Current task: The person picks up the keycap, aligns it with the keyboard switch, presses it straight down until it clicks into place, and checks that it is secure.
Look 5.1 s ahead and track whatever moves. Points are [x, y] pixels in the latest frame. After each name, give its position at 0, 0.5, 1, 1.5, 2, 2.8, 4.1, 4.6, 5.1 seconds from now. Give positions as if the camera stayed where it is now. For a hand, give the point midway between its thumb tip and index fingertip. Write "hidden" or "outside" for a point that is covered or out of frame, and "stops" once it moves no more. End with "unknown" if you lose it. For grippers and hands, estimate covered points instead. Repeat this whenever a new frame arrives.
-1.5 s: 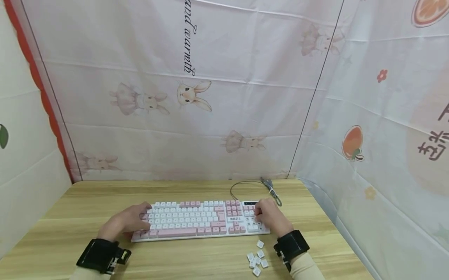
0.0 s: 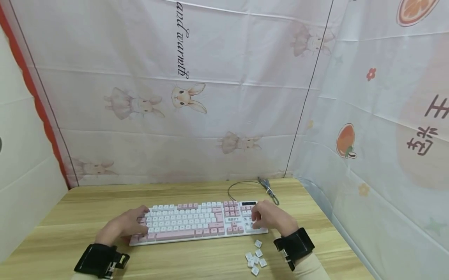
white keycap: [258, 243] [258, 243] [258, 243] hidden hidden hidden [252, 232] stops
right hand: [251, 225] [252, 233] [253, 239] [253, 240] [254, 239] [256, 238] [250, 234] [250, 232] [247, 232]

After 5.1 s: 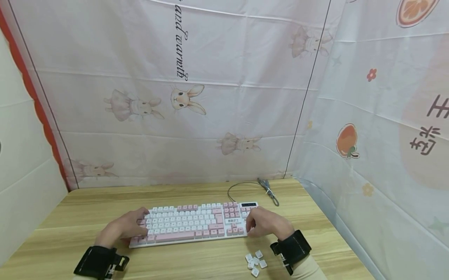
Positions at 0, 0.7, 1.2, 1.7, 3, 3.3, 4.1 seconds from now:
white keycap: [250, 230] [250, 227] [250, 223] [252, 216] stops
right hand: [247, 234] [247, 229] [245, 226] [248, 215] stops

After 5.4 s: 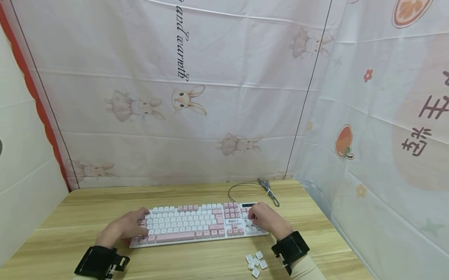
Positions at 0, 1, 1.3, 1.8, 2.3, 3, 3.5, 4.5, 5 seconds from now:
right hand: [248, 220] [248, 223] [248, 223] [248, 223] [248, 223] [248, 223] [249, 222] [247, 220] [243, 232]

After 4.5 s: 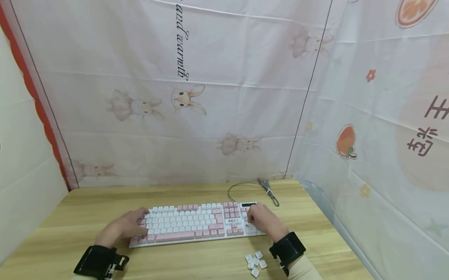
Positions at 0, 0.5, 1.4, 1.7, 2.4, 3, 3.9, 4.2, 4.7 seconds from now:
white keycap: [250, 265] [250, 265] [250, 265] [250, 265] [250, 265] [250, 263] [248, 251] [247, 246] [245, 247]
right hand: [247, 220] [242, 232] [241, 252] [241, 254] [244, 261] [245, 265] [241, 259] [240, 250] [240, 247]

